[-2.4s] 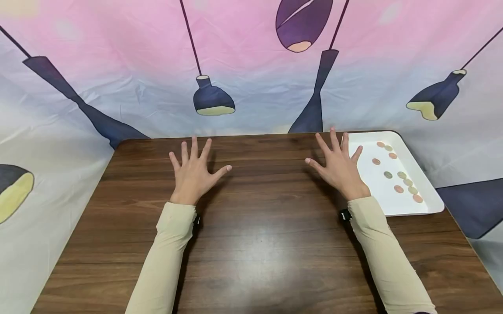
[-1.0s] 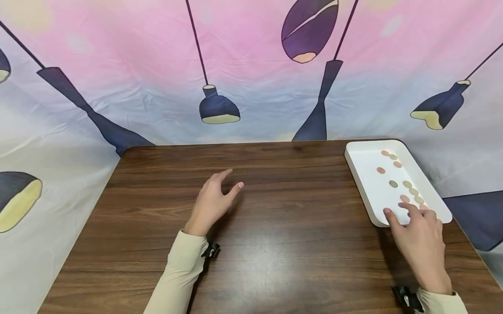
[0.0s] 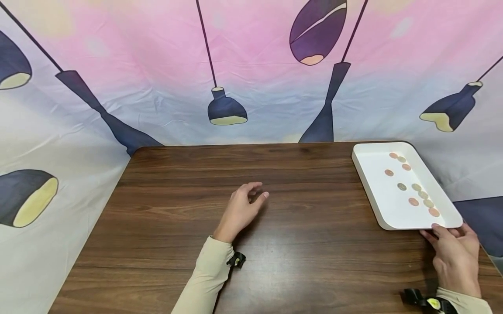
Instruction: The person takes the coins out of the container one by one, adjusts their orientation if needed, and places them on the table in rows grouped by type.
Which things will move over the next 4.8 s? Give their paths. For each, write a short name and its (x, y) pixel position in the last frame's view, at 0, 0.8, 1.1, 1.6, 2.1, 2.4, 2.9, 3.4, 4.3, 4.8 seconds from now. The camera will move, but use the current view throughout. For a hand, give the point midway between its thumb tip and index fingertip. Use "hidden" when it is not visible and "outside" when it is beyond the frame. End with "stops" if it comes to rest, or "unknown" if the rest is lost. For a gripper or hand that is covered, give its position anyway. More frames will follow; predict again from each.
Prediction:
white plastic tray: (405, 185) (364, 200) (345, 203) (333, 197) (320, 185) (306, 178) (289, 172) (278, 168) (273, 165) (274, 165)
copper coin: (389, 173) (345, 185) (327, 190) (316, 187) (304, 180) (290, 176) (275, 172) (264, 169) (258, 166) (260, 165)
silver coin: (402, 187) (362, 195) (345, 197) (333, 191) (320, 181) (306, 175) (290, 169) (279, 165) (273, 162) (275, 160)
copper coin: (413, 201) (379, 205) (362, 205) (350, 197) (336, 183) (322, 176) (305, 168) (293, 163) (287, 160) (289, 158)
left hand: (259, 189) (277, 183) (276, 180) (277, 181) (263, 180) (252, 179) (237, 180) (227, 180) (221, 175) (224, 171)
right hand: (434, 217) (412, 217) (396, 213) (379, 204) (365, 194) (348, 187) (329, 180) (317, 173) (311, 169) (312, 167)

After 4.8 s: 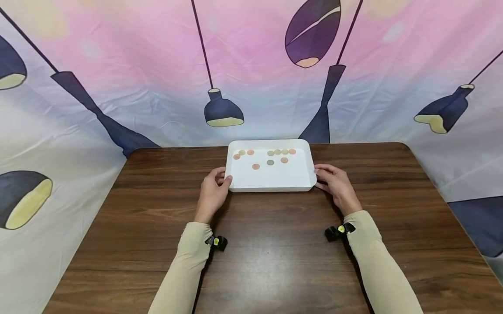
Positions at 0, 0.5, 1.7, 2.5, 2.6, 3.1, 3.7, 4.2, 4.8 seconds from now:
left hand: (221, 172) (237, 163) (252, 163) (253, 165) (253, 166) (255, 169) stops

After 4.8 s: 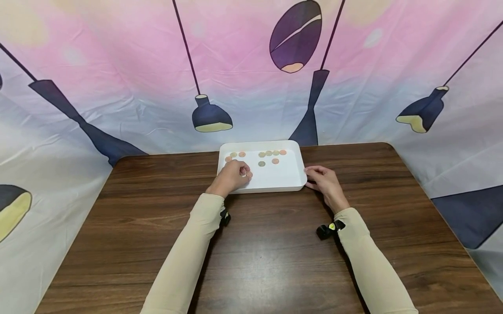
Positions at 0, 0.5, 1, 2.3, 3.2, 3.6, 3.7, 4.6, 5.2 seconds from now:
copper coin: (249, 174) (249, 174) (242, 177) (210, 206) stops
left hand: (243, 175) (242, 174) (237, 180) (204, 207) (204, 208) (207, 205) (215, 198) (258, 169) (257, 167)

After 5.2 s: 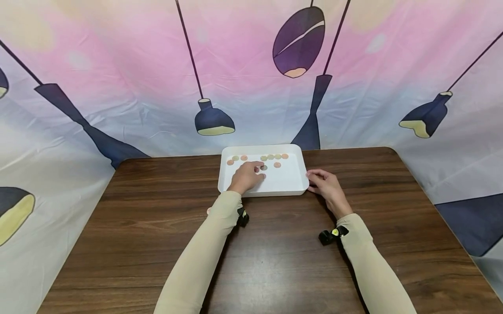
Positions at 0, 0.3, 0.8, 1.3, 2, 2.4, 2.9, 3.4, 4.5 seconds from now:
silver coin: (264, 167) (265, 174) (266, 176) (266, 175) (264, 176) (263, 177) (262, 180) (258, 180) (231, 193)
left hand: (259, 170) (258, 176) (258, 175) (261, 177) (259, 177) (257, 179) (257, 180) (251, 181) (228, 197)

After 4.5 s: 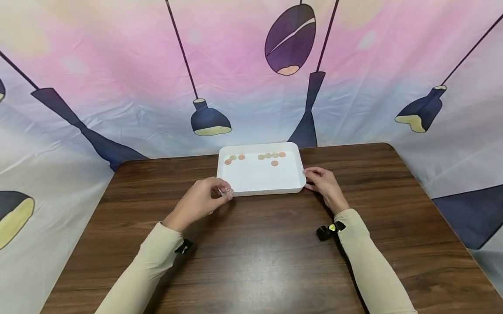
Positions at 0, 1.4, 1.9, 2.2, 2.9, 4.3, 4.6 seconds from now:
silver coin: (228, 192) (204, 235) (206, 238) (206, 237) (206, 237) hidden hidden
left hand: (225, 196) (198, 238) (199, 241) (199, 241) (199, 240) (243, 178) (252, 175)

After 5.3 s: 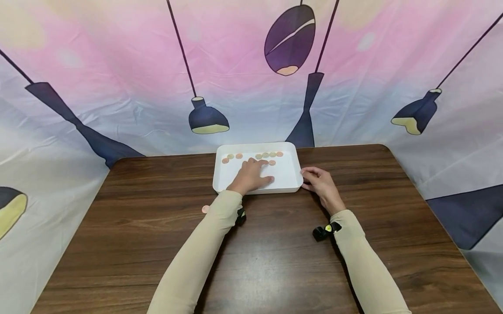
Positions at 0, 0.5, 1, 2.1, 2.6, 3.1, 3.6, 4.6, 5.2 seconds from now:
copper coin: (272, 163) (270, 167) (255, 174) (254, 175) (253, 175) (253, 176) (252, 177) (234, 193) (224, 211)
left hand: (264, 171) (264, 173) (248, 178) (249, 176) (247, 176) (247, 176) (246, 175) (228, 197) (217, 215)

